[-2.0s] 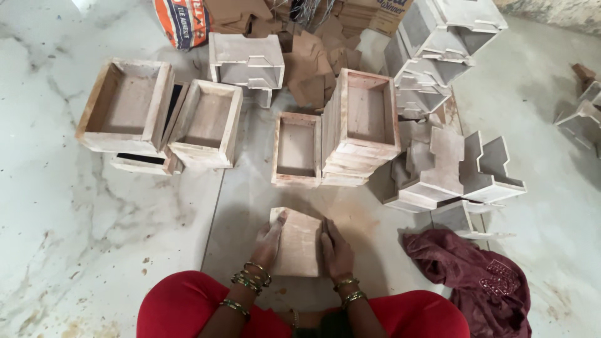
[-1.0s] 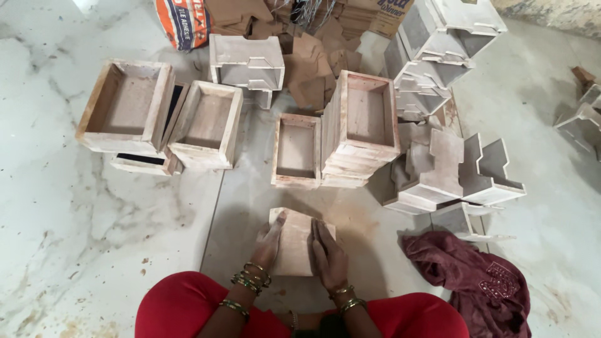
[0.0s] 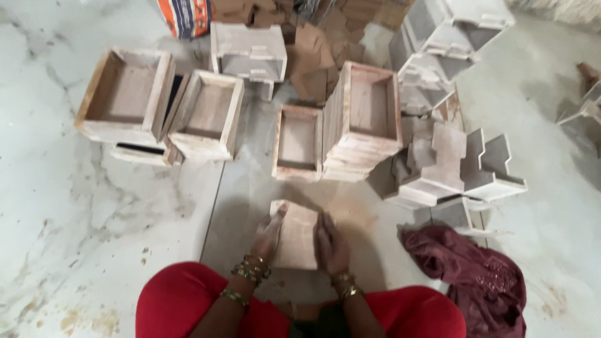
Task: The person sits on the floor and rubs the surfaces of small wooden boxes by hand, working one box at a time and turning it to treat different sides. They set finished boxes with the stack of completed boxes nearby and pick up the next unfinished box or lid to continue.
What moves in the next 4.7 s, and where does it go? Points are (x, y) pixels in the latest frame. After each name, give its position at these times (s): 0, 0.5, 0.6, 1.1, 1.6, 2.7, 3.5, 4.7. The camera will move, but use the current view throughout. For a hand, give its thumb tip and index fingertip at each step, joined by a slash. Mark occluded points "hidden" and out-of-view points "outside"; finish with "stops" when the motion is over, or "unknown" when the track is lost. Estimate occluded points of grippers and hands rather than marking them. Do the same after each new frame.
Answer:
wooden box with red lining: (297, 236) (297, 236) (297, 236) (299, 235) (298, 232) (305, 231) (314, 217) (316, 218)
dark sanding block: (319, 226) (325, 226) (322, 226) (331, 225) (314, 232) (344, 226) (344, 234) (342, 235)
left hand: (281, 207)/(289, 217) (282, 208)/(290, 220) (282, 208)/(290, 219) (282, 207)/(289, 215) (279, 205)/(285, 213) (284, 202)/(292, 209) (313, 237)/(298, 222) (308, 240)/(296, 221)
right hand: (323, 229)/(326, 213) (325, 229)/(330, 213) (325, 228)/(329, 213) (328, 230)/(331, 215) (319, 239)/(320, 219) (342, 230)/(344, 216) (339, 242)/(348, 221) (337, 244)/(345, 222)

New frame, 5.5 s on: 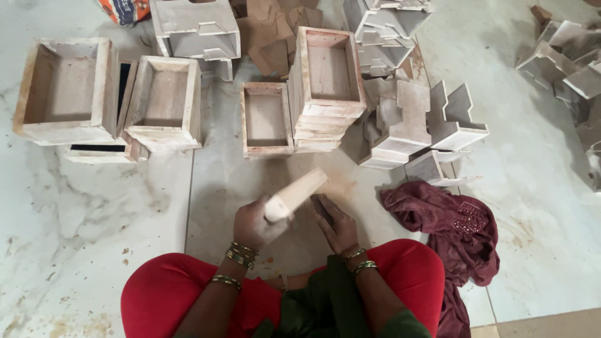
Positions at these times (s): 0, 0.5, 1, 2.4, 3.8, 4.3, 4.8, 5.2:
wooden box with red lining: (295, 196) (296, 195) (293, 191) (293, 193) (239, 163) (228, 127) (262, 109) (262, 109)
dark sanding block: (321, 208) (321, 207) (320, 207) (316, 209) (312, 212) (305, 210) (302, 214) (302, 215)
left hand: (291, 217)/(277, 200) (289, 222)/(272, 208) (288, 213)/(274, 200) (286, 219)/(268, 210) (211, 200)/(222, 200) (244, 185)/(248, 171) (264, 156)/(266, 143) (269, 154)/(269, 144)
right hand: (318, 217)/(321, 196) (318, 217)/(320, 195) (317, 216)/(319, 195) (314, 219)/(317, 197) (309, 221)/(312, 200) (302, 220)/(303, 198) (300, 227)/(301, 201) (300, 225)/(301, 202)

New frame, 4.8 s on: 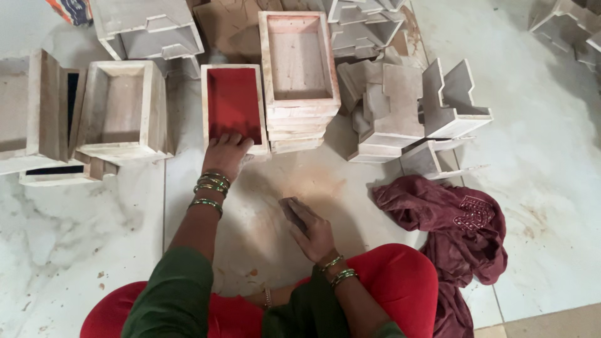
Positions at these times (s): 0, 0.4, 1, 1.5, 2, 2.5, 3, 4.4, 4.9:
plain wooden box: (9, 113) (9, 113) (9, 113) (9, 113) (9, 113) (26, 119) (36, 123) (238, 203) (252, 274)
dark sanding block: (293, 214) (294, 215) (296, 214) (306, 223) (325, 215) (330, 215) (327, 216) (292, 202) (282, 200)
left hand: (250, 154)/(250, 140) (256, 151)/(255, 140) (245, 158)/(235, 133) (117, 161)/(91, 161) (153, 144)/(89, 121) (142, 143)/(110, 131) (139, 148)/(115, 136) (256, 190)/(252, 183) (260, 185)/(270, 182)
right hand: (292, 228)/(291, 200) (291, 225)/(291, 202) (292, 222)/(294, 200) (313, 219)/(300, 201) (333, 215)/(317, 201) (336, 216)/(319, 199) (331, 217)/(314, 200) (294, 220)/(295, 187) (283, 218)/(282, 178)

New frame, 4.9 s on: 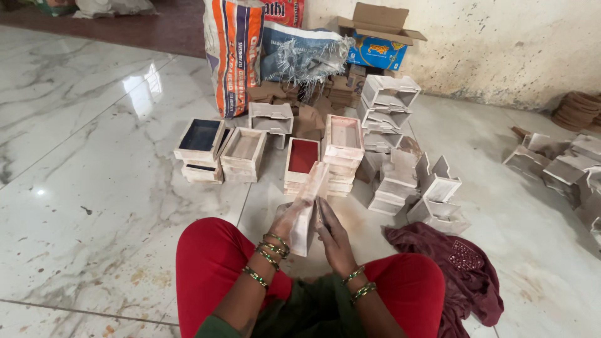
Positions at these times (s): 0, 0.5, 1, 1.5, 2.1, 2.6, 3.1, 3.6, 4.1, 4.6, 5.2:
plain wooden box: (308, 208) (312, 220) (300, 235) (313, 226) (315, 222) (311, 223) (307, 216) stops
dark sanding block: (320, 214) (327, 219) (321, 234) (315, 238) (321, 245) (294, 245) (324, 242) (334, 239) (338, 246) stops
left hand: (309, 200)/(313, 205) (318, 205)/(322, 214) (299, 211)/(321, 217) (303, 219)/(303, 235) (302, 220)/(300, 237) (283, 227)/(287, 246) stops
right hand: (319, 226)/(323, 200) (325, 229)/(330, 208) (317, 246)/(323, 223) (316, 251)/(314, 228) (319, 254)/(319, 236) (291, 256)/(294, 232) (321, 248)/(325, 229) (329, 245)/(333, 227) (333, 249)/(337, 232) stops

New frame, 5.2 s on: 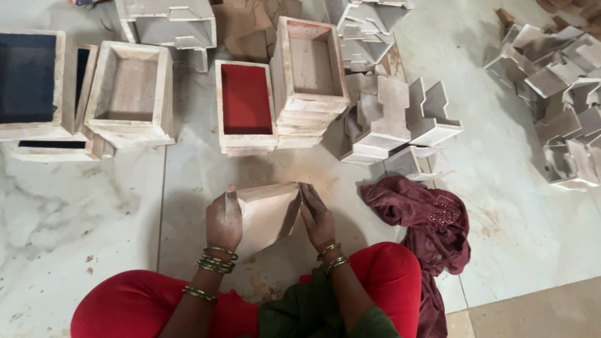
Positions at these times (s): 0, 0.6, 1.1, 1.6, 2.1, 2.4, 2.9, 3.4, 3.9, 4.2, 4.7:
dark sanding block: (305, 200) (306, 202) (309, 200) (287, 208) (258, 218) (308, 202) (313, 203) (288, 208) (253, 218) (317, 202) (294, 204)
right hand: (299, 205)/(300, 182) (301, 209)/(301, 188) (301, 207)/(304, 185) (284, 217)/(284, 195) (260, 231)/(257, 210) (302, 206)/(306, 184) (304, 207)/(307, 185) (284, 218)/(282, 198) (258, 235)/(254, 212) (310, 207)/(313, 187) (290, 215)/(289, 193)

